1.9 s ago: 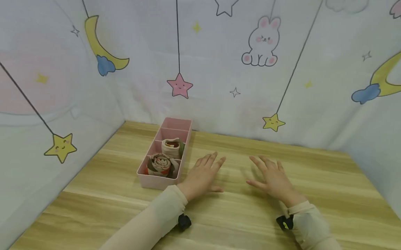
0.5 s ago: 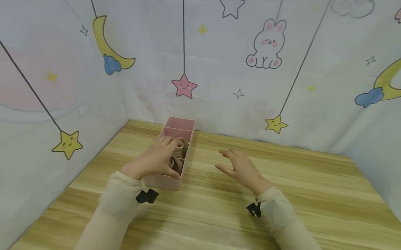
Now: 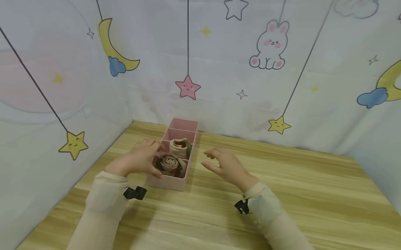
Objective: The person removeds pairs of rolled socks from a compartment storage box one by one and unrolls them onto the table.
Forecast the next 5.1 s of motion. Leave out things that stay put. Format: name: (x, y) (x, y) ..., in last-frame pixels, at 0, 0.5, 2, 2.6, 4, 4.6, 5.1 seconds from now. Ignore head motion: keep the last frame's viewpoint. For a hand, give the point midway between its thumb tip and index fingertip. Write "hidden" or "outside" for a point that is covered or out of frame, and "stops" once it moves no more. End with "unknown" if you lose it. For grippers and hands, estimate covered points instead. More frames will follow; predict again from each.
beige argyle sock: (170, 165) (170, 165) (168, 160) (175, 156) (206, 162) (211, 180) (224, 179)
beige argyle sock: (170, 165) (170, 165) (168, 160) (175, 156) (206, 162) (211, 180) (224, 179)
left hand: (161, 162) (158, 165) (158, 166) (159, 167) (178, 157) (194, 165) (208, 183)
right hand: (200, 157) (174, 159) (167, 159) (173, 151) (206, 160) (212, 174) (222, 174)

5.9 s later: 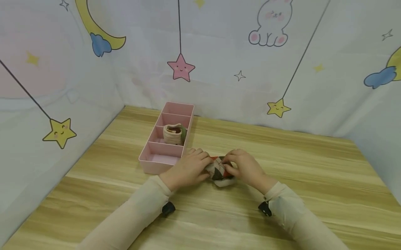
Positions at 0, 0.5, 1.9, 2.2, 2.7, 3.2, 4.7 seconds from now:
beige argyle sock: (220, 171) (221, 172) (216, 169) (214, 164) (214, 158) (215, 154) (214, 149)
left hand: (208, 168) (210, 167) (202, 183) (201, 184) (201, 185) (202, 187) (202, 190)
right hand: (219, 164) (219, 171) (216, 167) (216, 160) (216, 157) (218, 158) (219, 146)

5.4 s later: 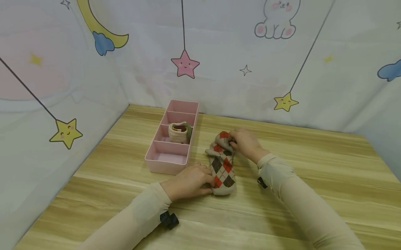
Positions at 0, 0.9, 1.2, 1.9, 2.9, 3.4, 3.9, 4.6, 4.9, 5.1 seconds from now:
right hand: (226, 141) (229, 136) (232, 131) (232, 132) (234, 133) (235, 128) (237, 128) (236, 124) (234, 127) (233, 131)

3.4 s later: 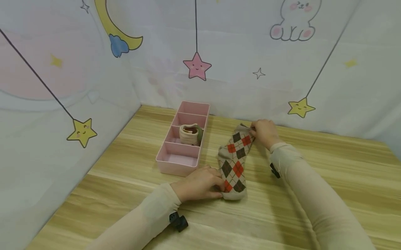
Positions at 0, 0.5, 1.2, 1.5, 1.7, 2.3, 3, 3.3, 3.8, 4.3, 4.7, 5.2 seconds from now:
beige argyle sock: (234, 162) (233, 163) (237, 165) (236, 166) (235, 165) (235, 165) (248, 163) (260, 165) (277, 174) (280, 179) (273, 178) (272, 180)
left hand: (218, 193) (218, 193) (219, 193) (221, 195) (220, 194) (220, 193) (224, 190) (229, 189) (242, 194) (246, 199) (242, 200) (241, 202)
right hand: (246, 130) (248, 131) (247, 126) (245, 129) (244, 133) (242, 130) (247, 125) (253, 124) (266, 128) (270, 137) (268, 139) (269, 142)

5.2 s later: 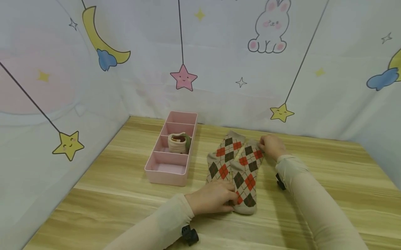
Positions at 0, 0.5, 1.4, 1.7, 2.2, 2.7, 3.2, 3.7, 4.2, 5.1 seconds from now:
beige argyle sock: (246, 176) (242, 193) stops
left hand: (230, 206) (223, 191) (186, 165) (179, 161) (168, 160) (163, 161) (164, 162) (163, 161) (162, 161) (165, 158)
right hand: (255, 146) (257, 141) (235, 132) (215, 134) (186, 133) (177, 142) (176, 142) (177, 142) (176, 141) (179, 132)

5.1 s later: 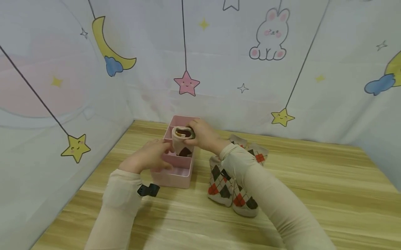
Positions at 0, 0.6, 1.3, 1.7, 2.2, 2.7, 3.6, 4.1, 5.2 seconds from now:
rolled cream socks with green and maroon patches: (183, 140) (190, 138) (209, 142) (221, 148) (233, 157) (249, 167) (269, 182) (278, 184) (289, 188)
left hand: (169, 160) (180, 155) (189, 155) (198, 159) (210, 163) (216, 169) (239, 180) (258, 191) (269, 186)
right hand: (182, 135) (189, 132) (208, 135) (218, 142) (230, 152) (245, 163) (267, 177) (275, 180) (286, 185)

